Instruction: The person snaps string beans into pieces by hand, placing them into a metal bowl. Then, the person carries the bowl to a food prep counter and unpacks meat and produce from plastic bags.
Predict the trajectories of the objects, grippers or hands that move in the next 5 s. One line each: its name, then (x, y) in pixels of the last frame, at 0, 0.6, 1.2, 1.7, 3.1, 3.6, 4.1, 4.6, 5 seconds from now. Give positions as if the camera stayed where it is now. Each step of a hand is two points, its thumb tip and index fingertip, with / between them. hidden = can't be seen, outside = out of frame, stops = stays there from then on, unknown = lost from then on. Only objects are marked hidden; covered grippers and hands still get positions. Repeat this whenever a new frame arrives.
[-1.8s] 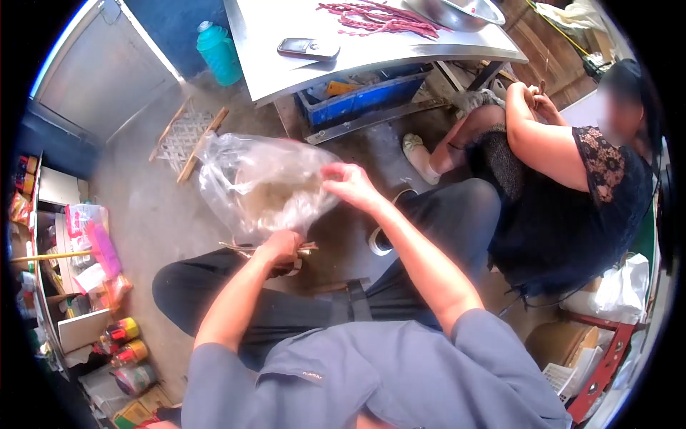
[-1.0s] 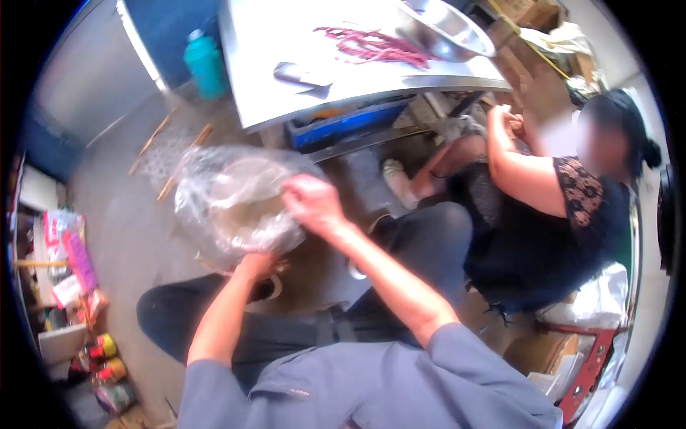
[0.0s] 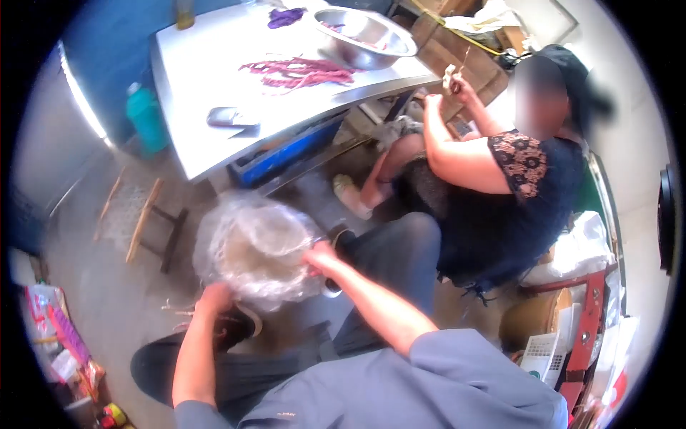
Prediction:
bunch of red string bean pieces: (206, 311) (165, 282) (267, 237) (288, 213) (363, 52) (354, 38) stops
black keypad mobile phone: (234, 118) (234, 118) (234, 118) (234, 118) (234, 118) (234, 118) (218, 80) (205, 81) (205, 81)
left hand: (229, 300)/(230, 296) (164, 263)/(158, 249) (281, 213)/(276, 206) (303, 217)/(306, 192) (380, 52)/(373, 42) (254, 121)/(281, 84) (222, 82)/(226, 68) (291, 92)/(287, 89) (291, 93)/(288, 93)
right hand: (302, 257)/(305, 256) (305, 254)/(316, 250) (257, 251)/(248, 236) (272, 232)/(268, 227) (289, 267)/(289, 269) (278, 278)/(283, 278) (273, 295)/(277, 297) (273, 292)/(278, 294) (275, 286)/(278, 285)

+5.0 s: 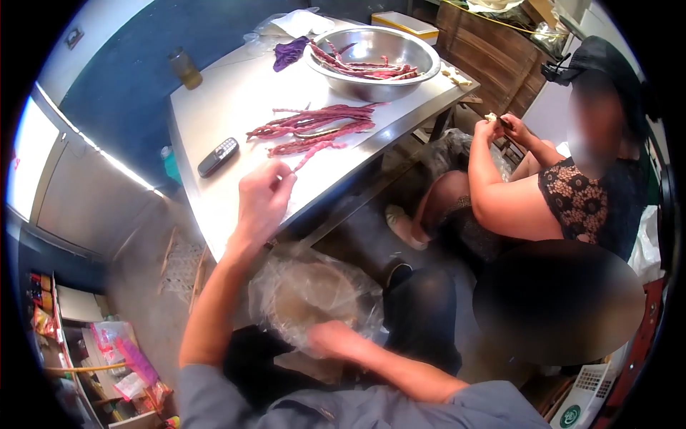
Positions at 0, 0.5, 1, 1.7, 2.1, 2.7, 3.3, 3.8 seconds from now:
red string bean: (311, 152) (317, 266) (302, 297) (271, 299) (288, 301) (281, 299) (283, 298) (310, 311)
left hand: (291, 177)/(288, 177) (299, 283)/(305, 282) (310, 305)/(314, 302) (290, 292)/(299, 296) (312, 306)/(314, 307) (306, 299)/(308, 298) (304, 301)/(301, 306) (322, 324)/(320, 325)
right hand: (317, 345)/(321, 343) (331, 288)/(326, 277) (314, 305)/(312, 299) (311, 313)/(309, 307) (316, 316)/(319, 315) (312, 308)/(317, 310) (308, 320)/(308, 312) (328, 261)/(325, 253)

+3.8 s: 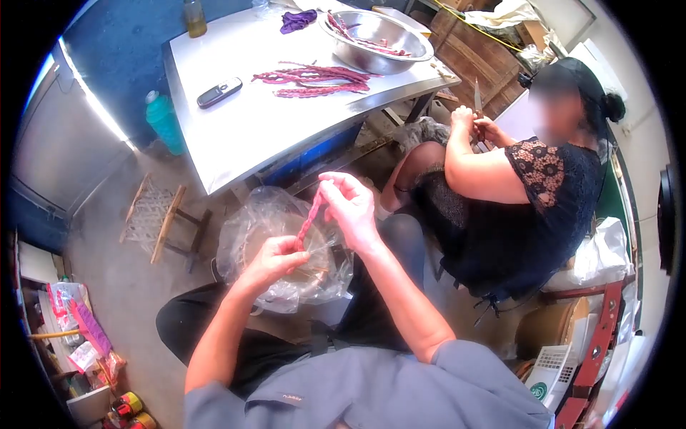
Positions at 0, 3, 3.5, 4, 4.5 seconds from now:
red string bean: (307, 225) hidden hidden (278, 226) (276, 215)
left hand: (307, 255)/(303, 258) (303, 256)/(306, 253) (295, 245)/(302, 233) (283, 224)/(290, 226) (286, 213)/(294, 222)
right hand: (324, 184)/(320, 179) (301, 290)/(307, 287) (303, 284)/(302, 277) (294, 242)/(294, 240) (330, 116)/(331, 105)

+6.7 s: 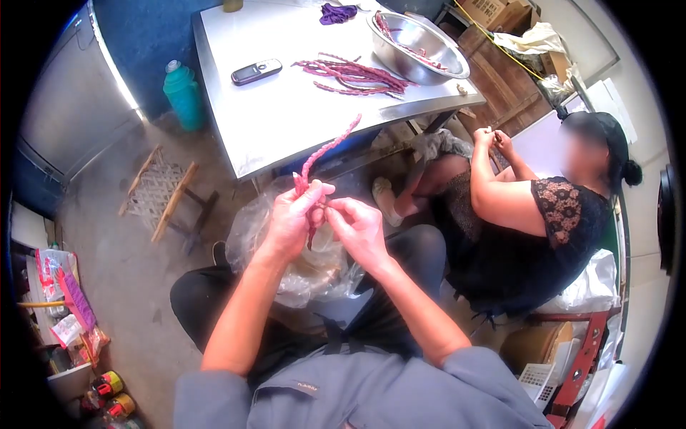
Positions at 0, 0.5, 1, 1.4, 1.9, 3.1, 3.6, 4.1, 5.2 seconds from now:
red string bean: (309, 166) (318, 172) (325, 203) (351, 201) (373, 199) (295, 195) (301, 204) (306, 205) hidden
red string bean: (343, 91) (343, 91) (343, 91) (343, 91) (343, 91) (343, 91) (343, 91) (341, 90) (339, 185)
left hand: (316, 183)/(328, 189) (333, 202)/(331, 204) (335, 217)/(334, 219) (342, 237)/(343, 234) (319, 241)/(321, 240) (315, 189)/(316, 191) (317, 197)/(322, 195) (319, 200)/(323, 201) (291, 179)/(291, 194)
right hand: (329, 212)/(329, 207) (336, 214)/(337, 211) (339, 227)/(348, 227) (355, 193)/(331, 204) (383, 184)/(368, 188) (348, 162)/(344, 159) (395, 109)/(395, 107) (373, 93)/(368, 85) (381, 172)/(379, 164)

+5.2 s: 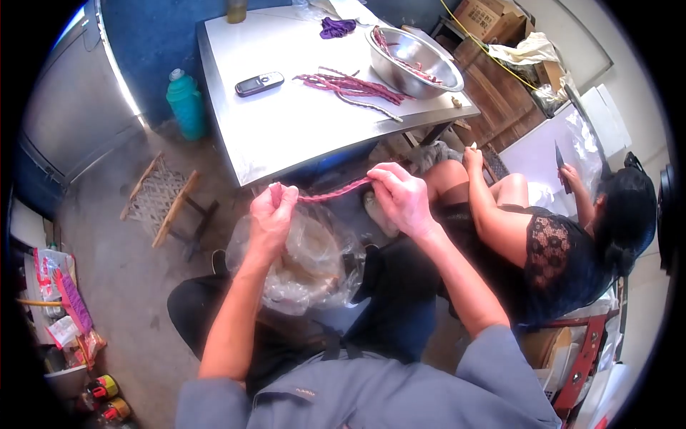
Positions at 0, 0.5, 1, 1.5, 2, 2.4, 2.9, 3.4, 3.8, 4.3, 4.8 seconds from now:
red string bean: hidden (268, 198) (281, 211) (294, 224) (296, 221) hidden hidden hidden hidden hidden hidden
red string bean: (338, 193) (345, 186) (364, 185) (334, 208) (337, 207) (337, 212) (327, 231) (328, 223) (325, 232) (322, 222) (319, 220)
left hand: (293, 187)/(292, 202) (285, 180)/(283, 211) (311, 207)/(314, 199) (324, 213)/(331, 204) (322, 212)/(329, 209) (324, 219)/(330, 215) (335, 223)/(339, 215) (331, 230)/(333, 223) (329, 232)/(331, 225) (337, 223)/(337, 220) (327, 224)/(328, 218)
right hand: (378, 182)/(375, 174) (381, 192)/(378, 187) (390, 198)/(388, 191) (349, 214)/(346, 197) (369, 203)/(369, 186) (365, 204)/(361, 195) (344, 218)/(343, 213) (344, 223)/(340, 218) (342, 229)/(342, 223) (339, 218)/(342, 216) (337, 215)/(336, 215)

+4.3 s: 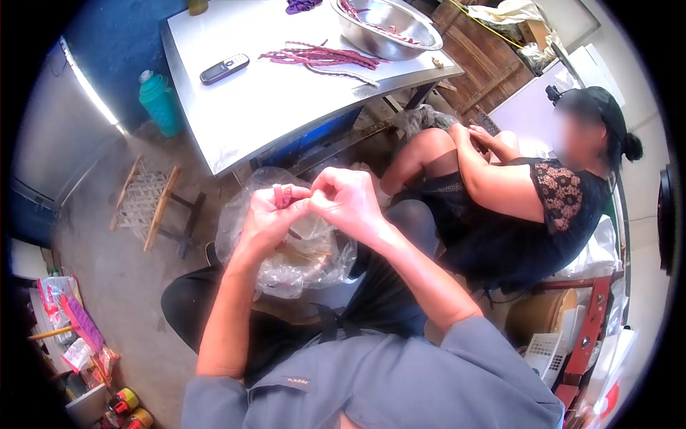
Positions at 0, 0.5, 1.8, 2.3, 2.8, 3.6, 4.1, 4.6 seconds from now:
red string bean: (297, 201) (296, 199) (281, 220) (268, 228) hidden hidden hidden hidden
red string bean: hidden hidden (337, 59) (329, 64) (301, 100) (291, 220) (308, 186) (312, 193)
left hand: (314, 200)/(315, 196) (305, 202)/(306, 196) (282, 172)/(289, 173) (292, 184)/(292, 183) (275, 168)/(278, 160) (322, 219)/(331, 207) (301, 194)/(309, 189) (305, 201)/(313, 196)
right hand: (316, 194)/(320, 192) (315, 191)/(314, 191) (360, 96)/(362, 90) (360, 63)/(360, 57) (330, 124)/(332, 120) (335, 230)/(336, 223) (342, 183)/(337, 174) (337, 189)/(335, 181)

